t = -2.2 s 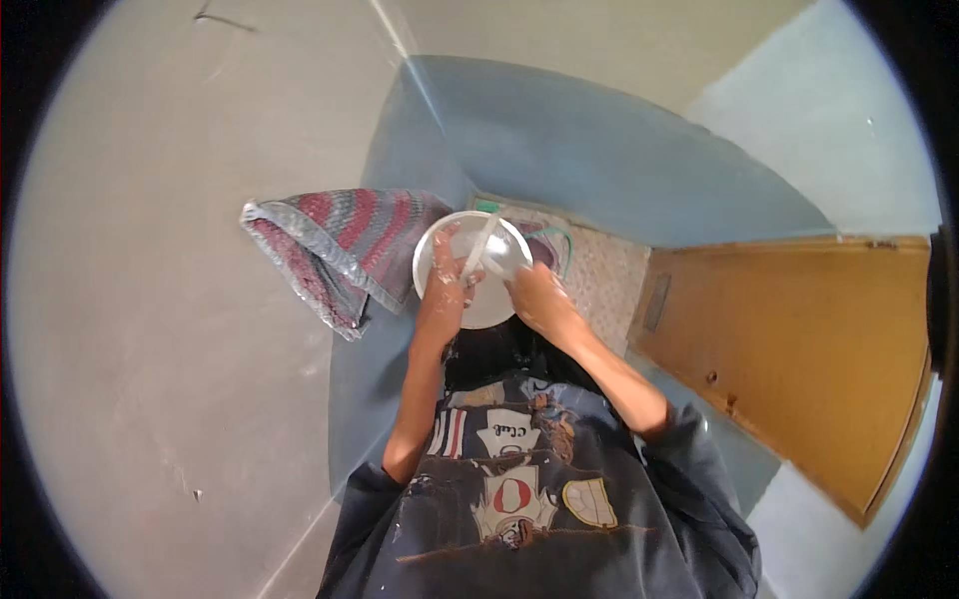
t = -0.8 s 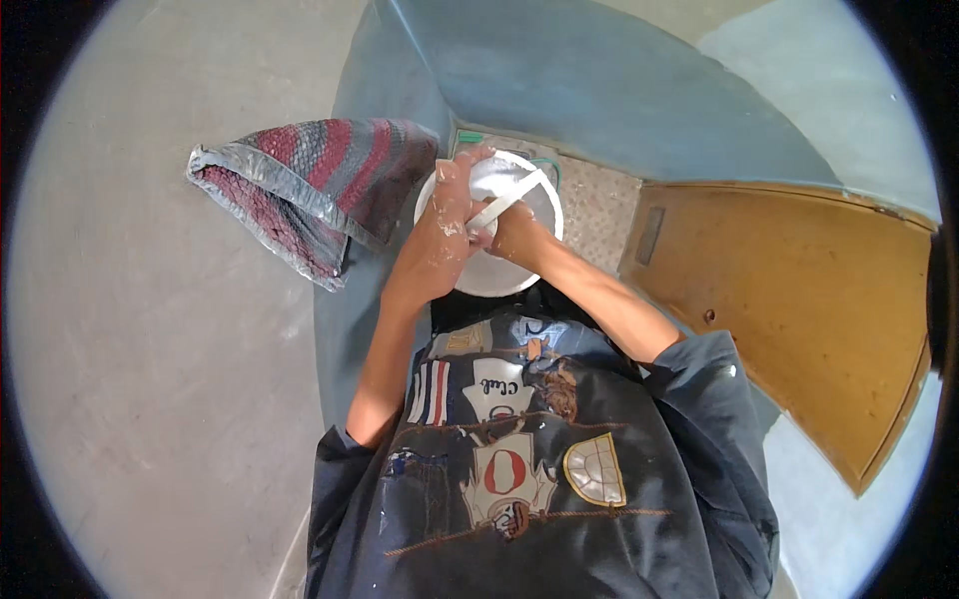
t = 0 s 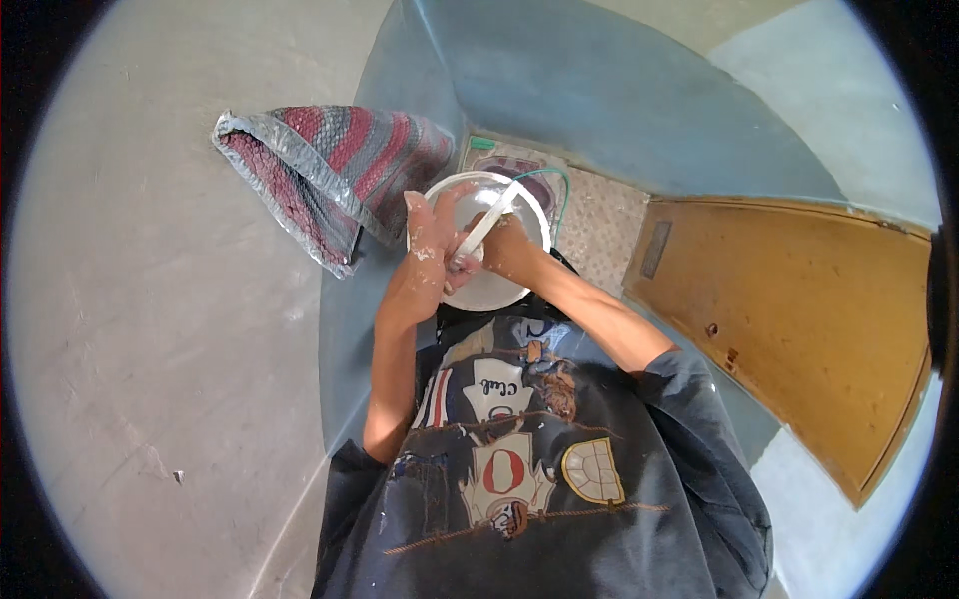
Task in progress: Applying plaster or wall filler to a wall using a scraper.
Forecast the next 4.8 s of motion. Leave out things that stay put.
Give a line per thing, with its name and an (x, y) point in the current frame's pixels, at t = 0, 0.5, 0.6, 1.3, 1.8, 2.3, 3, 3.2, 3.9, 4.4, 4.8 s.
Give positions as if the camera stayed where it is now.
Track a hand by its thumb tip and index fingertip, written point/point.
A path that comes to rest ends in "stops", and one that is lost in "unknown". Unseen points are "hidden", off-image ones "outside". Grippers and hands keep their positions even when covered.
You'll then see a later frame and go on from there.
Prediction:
white plastic paint bucket: (482, 241) (482, 250) (485, 253) (467, 207) (467, 213) (451, 161) (449, 204) (441, 222) stops
wide white paint brush: hidden hidden hidden (499, 188) (479, 223) (518, 184) hidden hidden hidden hidden hidden
left hand: (409, 192)/(474, 195) (398, 189)/(474, 192) (405, 190)/(478, 193) (393, 140)/(469, 144) (366, 147)/(446, 143) (324, 118)/(424, 90) (341, 171)/(411, 156) (340, 183)/(405, 171) (344, 201)/(405, 191) (350, 199)/(413, 191) (351, 197)/(411, 190)
right hand: (470, 248)/(472, 236) (482, 251)/(484, 236) (486, 261)/(485, 247) (502, 205)/(508, 203) (499, 226)/(513, 222) (576, 221)/(572, 248) unknown

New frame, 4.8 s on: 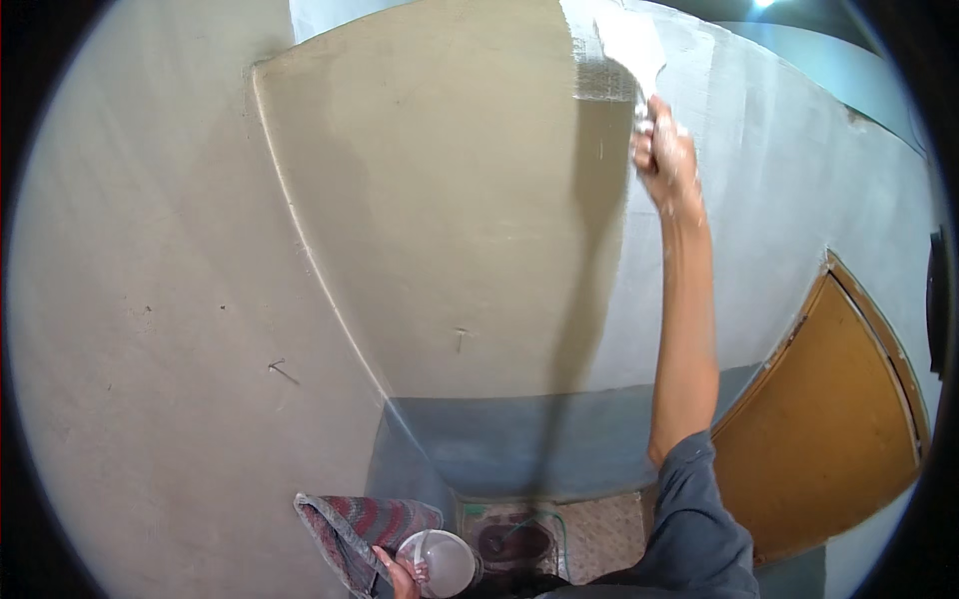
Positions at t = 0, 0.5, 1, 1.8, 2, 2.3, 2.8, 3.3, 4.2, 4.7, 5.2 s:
wide white paint brush: (638, 54) (608, 47) (632, 20) (629, 32) (613, 20) (607, 100) (619, 13) (608, 69) (619, 150) (637, 54) (612, 199)
right hand: (653, 98)/(641, 116) (624, 89)/(619, 105) (653, 65)/(664, 83) (655, 82)/(662, 91) (643, 66)/(645, 72) (643, 158)/(644, 165) (647, 61)/(647, 65) (634, 116)/(634, 121) (656, 199)/(654, 202) (669, 96)/(673, 101) (633, 253)/(631, 258)

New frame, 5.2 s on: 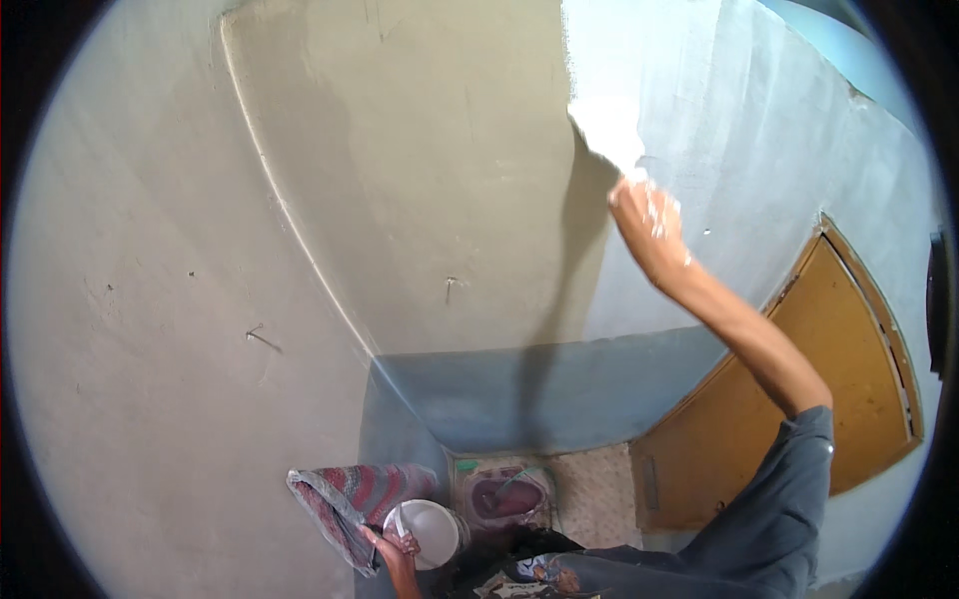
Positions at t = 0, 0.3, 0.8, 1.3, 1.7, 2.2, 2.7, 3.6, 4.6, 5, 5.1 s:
wide white paint brush: (616, 142) (615, 229) (605, 106) (582, 318) (584, 305) (615, 213) (573, 324) (589, 247) (573, 362) (570, 322) (576, 303)
left hand: (357, 526)/(401, 513) (357, 524)/(403, 520) (359, 528)/(402, 520) (359, 527)/(401, 520) (359, 530)/(399, 521) (357, 537)/(398, 530) (360, 531)/(404, 524) (356, 538)/(399, 529) stops
right hand: (637, 199)/(635, 204) (647, 269)/(651, 277) (619, 151)/(603, 170) (588, 343)/(578, 359) (589, 320)/(582, 336) (621, 258)/(607, 278) (580, 348)/(574, 364) (604, 282)/(592, 302) (578, 380)/(572, 395) (580, 340)/(573, 358) (587, 327)/(577, 346)

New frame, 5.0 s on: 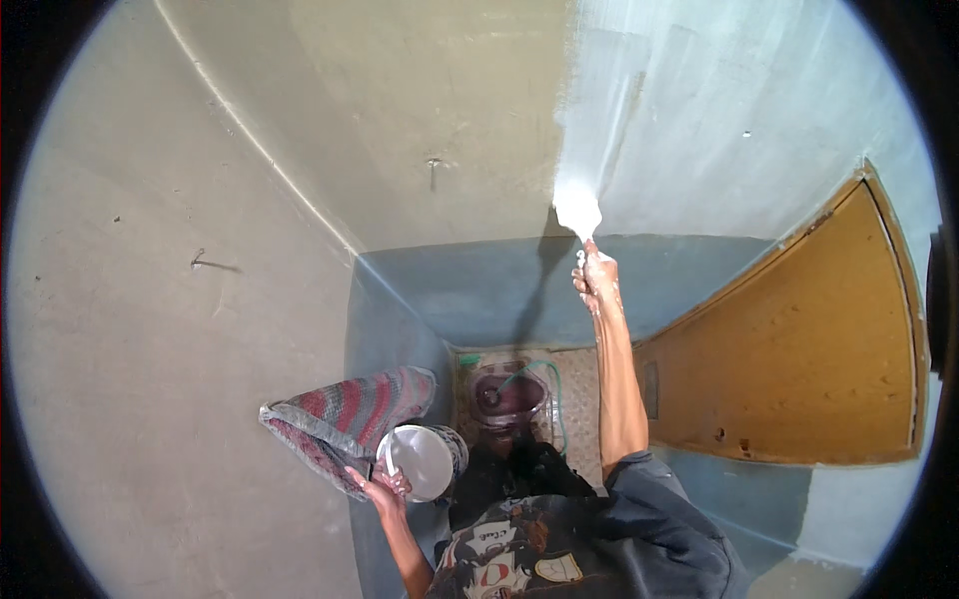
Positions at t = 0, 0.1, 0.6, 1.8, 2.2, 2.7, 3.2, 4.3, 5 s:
white plastic paint bucket: (418, 463) (420, 461) (421, 459) (420, 458) (422, 458) (423, 453) (420, 459) (423, 459) (444, 453)
wide white paint brush: (580, 214) (587, 192) (619, 86) (598, 202) (665, 16) (591, 217) (592, 245) (591, 250) (475, 466)
left hand: (346, 465)/(389, 454) (345, 464)/(390, 454) (347, 461)/(389, 449) (345, 462)/(390, 449) (346, 461)/(389, 446) (347, 456)/(389, 444) (344, 462)/(392, 448) (349, 463)/(394, 449) (391, 456)/(420, 438)
right hand: (590, 236)/(581, 256) (600, 222)/(588, 244) (629, 135)/(616, 159) (608, 224)/(595, 245) (682, 71)/(658, 100) (595, 248)/(586, 269) (597, 260)/(587, 278) (593, 274)/(584, 292) (496, 479)/(507, 481)

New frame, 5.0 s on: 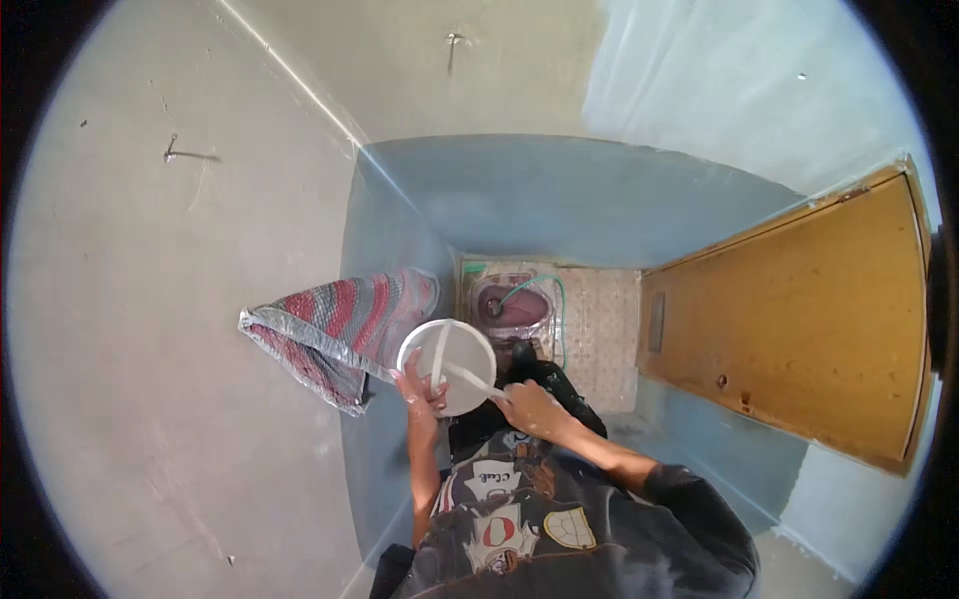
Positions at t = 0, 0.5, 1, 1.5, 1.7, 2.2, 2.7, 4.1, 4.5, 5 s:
white plastic paint bucket: (447, 367) (500, 380) (494, 388) (493, 386) (487, 393) (468, 377) (440, 355) (415, 374) stops
wide white paint brush: (478, 383) (514, 353) (505, 355) (506, 355) (500, 358) (483, 343) (546, 273) (678, 38) hidden (634, 110)
left hand: (388, 370)/(420, 349) (464, 374)/(491, 358) (472, 382)/(496, 370) (463, 386)/(488, 366) (454, 382)/(483, 362) (415, 357)/(456, 339) (354, 366)/(399, 330) (338, 383)/(382, 356) (338, 378)/(383, 354) (339, 373)/(384, 347)
right hand: (500, 399)/(512, 402) (502, 402)/(502, 373) (502, 392)/(502, 373) (493, 384)/(498, 378) (493, 390)/(487, 372) (477, 364)/(486, 364) (591, 299)/(590, 333) (692, 78)/(677, 100) unknown

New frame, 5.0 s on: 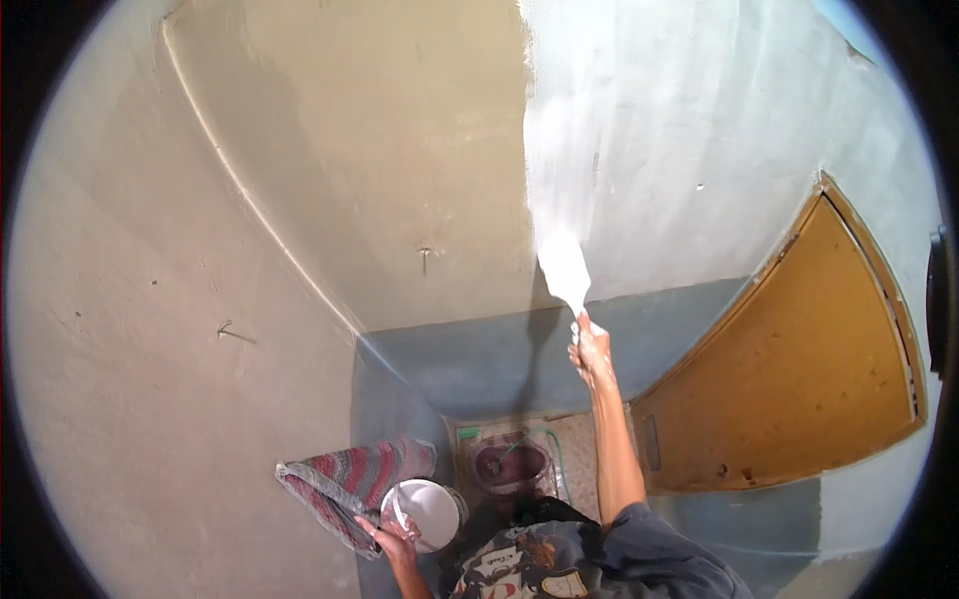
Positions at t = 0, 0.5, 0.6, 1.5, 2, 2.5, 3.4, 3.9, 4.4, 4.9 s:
wide white paint brush: (568, 277) (606, 178) (609, 159) (585, 307) (577, 226) (548, 253) (550, 279) (587, 328) (574, 326) (604, 307)
left hand: (353, 517)/(391, 499) (357, 517)/(396, 500) (356, 518)/(396, 501) (360, 514)/(400, 505) (356, 519)/(395, 505) (354, 525)/(394, 512) (351, 528)/(395, 513) (350, 531)/(392, 518) stops
right hand: (584, 305)/(576, 323) (621, 211)/(606, 232) (628, 197)/(613, 221) (593, 332)/(586, 351) (593, 259)/(585, 283) (559, 288)/(553, 310) (558, 303)/(550, 324) (595, 347)/(588, 363) (580, 341)/(574, 359) (615, 334)/(606, 350)

